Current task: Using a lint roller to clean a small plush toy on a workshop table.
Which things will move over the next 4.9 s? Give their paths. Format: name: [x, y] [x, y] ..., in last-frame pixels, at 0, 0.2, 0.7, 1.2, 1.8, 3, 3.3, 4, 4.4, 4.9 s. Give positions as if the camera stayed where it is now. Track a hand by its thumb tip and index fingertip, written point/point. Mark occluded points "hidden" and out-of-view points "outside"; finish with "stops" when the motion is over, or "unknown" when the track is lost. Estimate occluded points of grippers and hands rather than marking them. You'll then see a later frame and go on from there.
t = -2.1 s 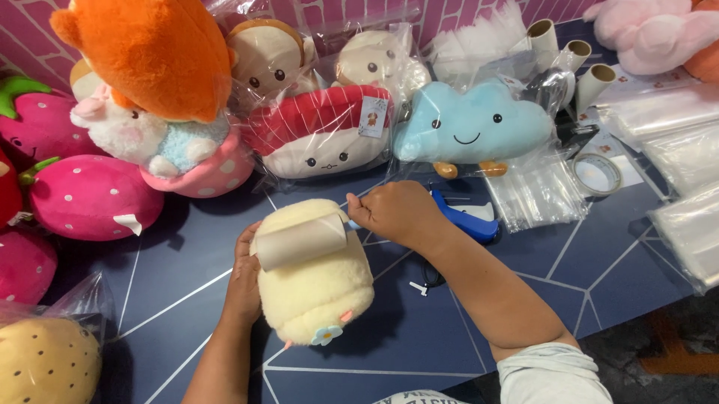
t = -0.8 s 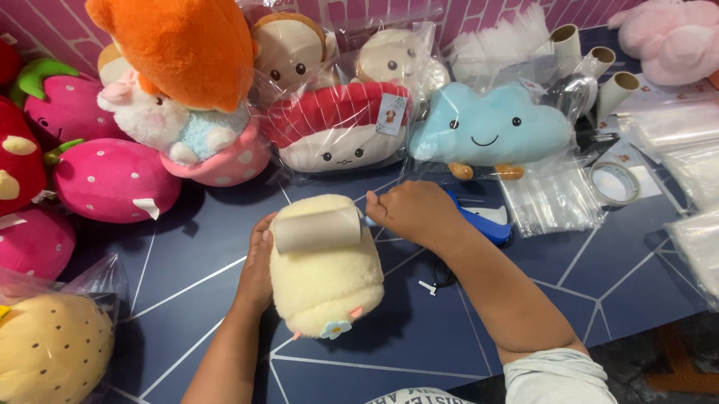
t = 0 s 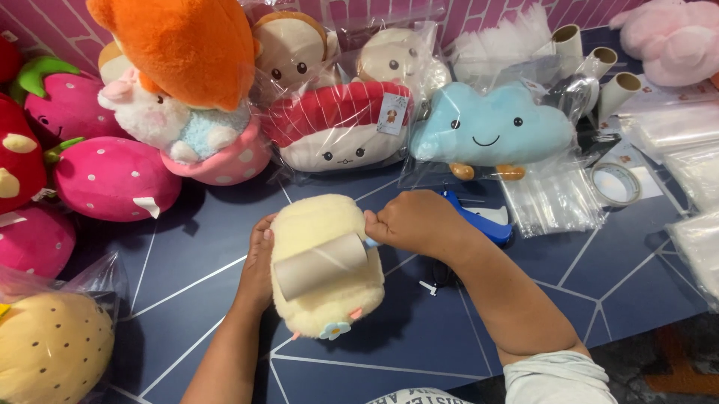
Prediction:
lint roller with light blue handle: [321, 265] [323, 268] [327, 259] [319, 220] [326, 271] [317, 207] [321, 270] [326, 298] [312, 228] [295, 202]
right hand: [366, 215]/[392, 234] [368, 217]/[391, 236] [372, 214]/[394, 232] [368, 193]/[390, 217] [372, 222]/[399, 246] [370, 185]/[391, 215] [364, 216]/[391, 242] [365, 237]/[393, 257] [360, 200]/[386, 228] [333, 255]/[351, 232]

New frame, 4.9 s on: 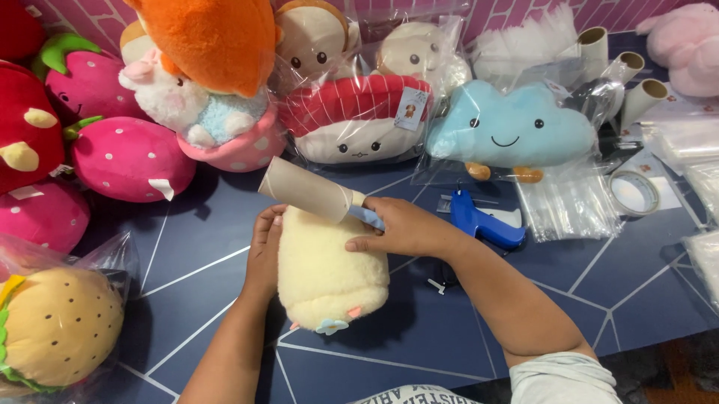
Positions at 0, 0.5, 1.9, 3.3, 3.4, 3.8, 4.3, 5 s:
lint roller with light blue handle: [309, 191] [305, 197] [313, 196] [314, 242] [319, 211] [321, 211] [327, 219] [336, 239]
left hand: [276, 221]/[286, 211] [325, 272]/[320, 248] [289, 240]/[298, 244] [274, 226]/[280, 207] [279, 229]/[281, 208] [279, 229]/[280, 206] [278, 235]/[281, 206] [273, 237]/[279, 208]
right hand: [344, 246]/[363, 225] [336, 255]/[354, 230] [352, 216]/[376, 220] [367, 211]/[383, 226] [372, 196]/[389, 212] [373, 195]/[394, 217] [380, 211]/[403, 226] [379, 209]/[407, 236]

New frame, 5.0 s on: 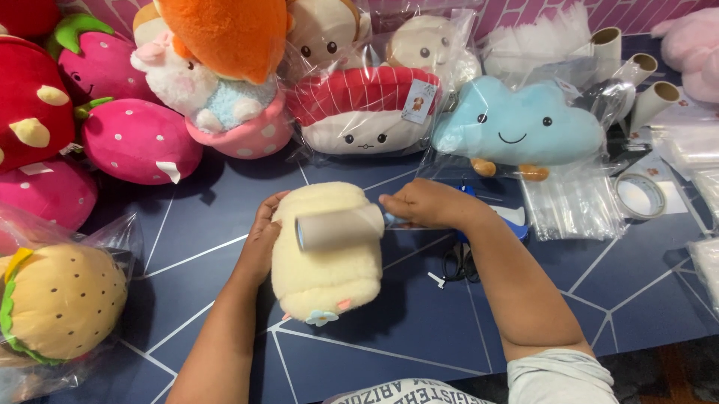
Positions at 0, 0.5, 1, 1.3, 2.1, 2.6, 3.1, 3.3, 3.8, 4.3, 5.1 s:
lint roller with light blue handle: [340, 228] [336, 195] [315, 255] [312, 222] [320, 214] [324, 264] [322, 267] [323, 208] [324, 230] [330, 258] [325, 233]
left hand: [278, 225]/[285, 196] [273, 215]/[288, 198] [270, 213]/[287, 200] [268, 210]/[283, 198] [272, 211]/[286, 198] stops
right hand: [385, 200]/[411, 228] [384, 182]/[408, 207] [366, 220]/[387, 227] [367, 209]/[389, 218] [374, 197]/[397, 214] [371, 224]/[393, 240] [369, 223]/[391, 243] [375, 191]/[395, 215] [375, 202]/[401, 229] [377, 216]/[402, 242] [374, 203]/[401, 233]

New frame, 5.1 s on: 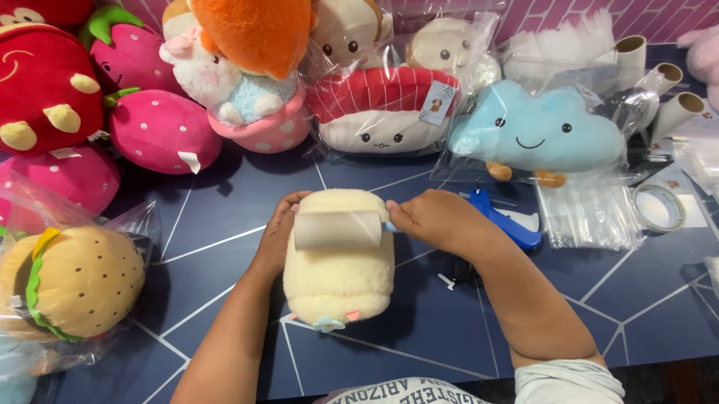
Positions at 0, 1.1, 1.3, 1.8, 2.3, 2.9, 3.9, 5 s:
lint roller with light blue handle: [339, 230] [338, 241] [352, 209] [379, 211] [382, 214] [367, 276] [362, 273] [373, 226]
right hand: [389, 203]/[414, 234] [384, 217]/[408, 251] [394, 217]/[415, 248] [420, 229]/[427, 254] [418, 229]/[424, 273] [403, 256]/[418, 287] [399, 258]/[419, 290] [387, 275]/[391, 265]

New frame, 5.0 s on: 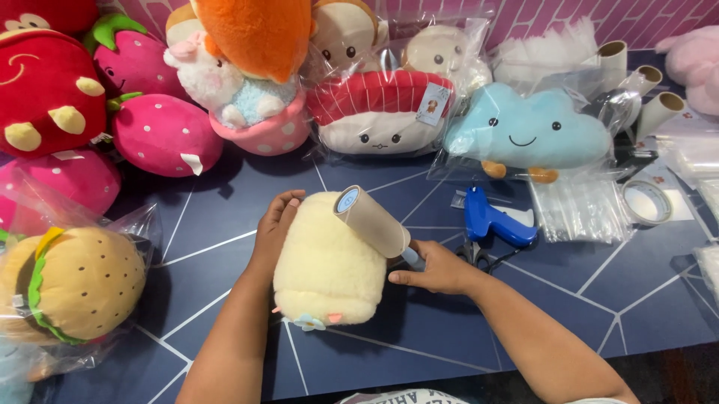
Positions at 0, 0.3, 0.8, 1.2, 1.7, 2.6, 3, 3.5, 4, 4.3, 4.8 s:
cream plush toy with blue flower: [330, 259] [329, 259] [323, 246] [320, 246] [318, 244] [325, 221] [310, 235] [320, 254] [319, 250] [325, 246] [341, 246]
lint roller with light blue handle: [373, 222] [370, 214] [357, 263] [363, 233] [376, 214] [384, 198] [363, 238] [363, 256] [370, 212] [373, 205] [380, 211]
left hand: [295, 202]/[305, 196] [298, 214]/[298, 205] [288, 221]/[295, 190] [294, 216]/[296, 192] [285, 214]/[288, 191] [274, 198]/[287, 187] [270, 197]/[281, 175] [283, 207]/[303, 186] [258, 196]/[302, 185] [274, 204]/[295, 181] [305, 218]/[304, 182]
right hand: [389, 270]/[392, 261] [399, 251]/[389, 245] [398, 264]/[388, 260] [398, 258]/[391, 249] [405, 241]/[401, 241] [413, 227]/[408, 229] [398, 251]/[391, 255] [394, 267]/[396, 270] [394, 241]/[373, 256] [398, 240]/[378, 241] [411, 232]/[412, 254]

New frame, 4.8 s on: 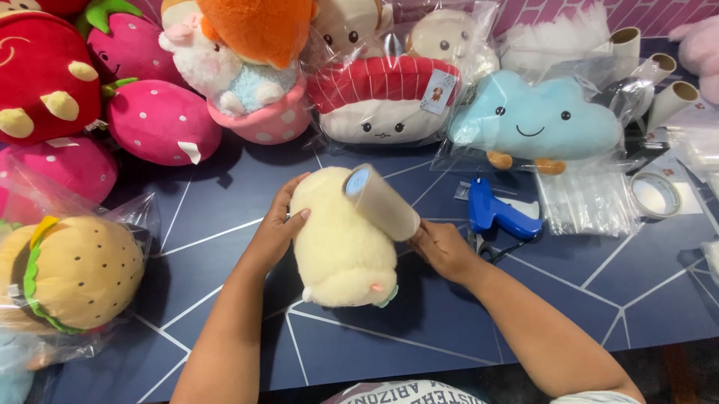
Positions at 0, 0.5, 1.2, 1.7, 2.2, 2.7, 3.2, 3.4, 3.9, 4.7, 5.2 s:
cream plush toy with blue flower: [342, 238] [336, 242] [338, 237] [344, 234] [345, 244] [328, 242] [326, 253] [333, 250] [333, 246] [331, 244] [327, 244]
lint roller with light blue handle: [382, 203] [381, 195] [382, 262] [391, 190] [389, 186] [379, 208] [375, 264] [382, 199] [382, 208] [386, 194] [378, 206]
left hand: [305, 209]/[305, 172] [305, 198]/[310, 183] [297, 191]/[304, 171] [301, 196]/[303, 186] [304, 198]/[304, 183] [284, 187]/[283, 183] [307, 209]/[301, 182] [309, 205]/[301, 185] [302, 196]/[298, 184] [306, 210]/[291, 180] [290, 203]/[290, 172]
right hand: [414, 225]/[414, 247] [398, 238]/[386, 245] [422, 232]/[435, 255] [430, 204]/[431, 245] [427, 205]/[433, 241] [425, 220]/[434, 246] [416, 240]/[437, 259] [428, 214]/[443, 241] [426, 218]/[441, 243] [426, 208]/[439, 237] [423, 219]/[433, 239]

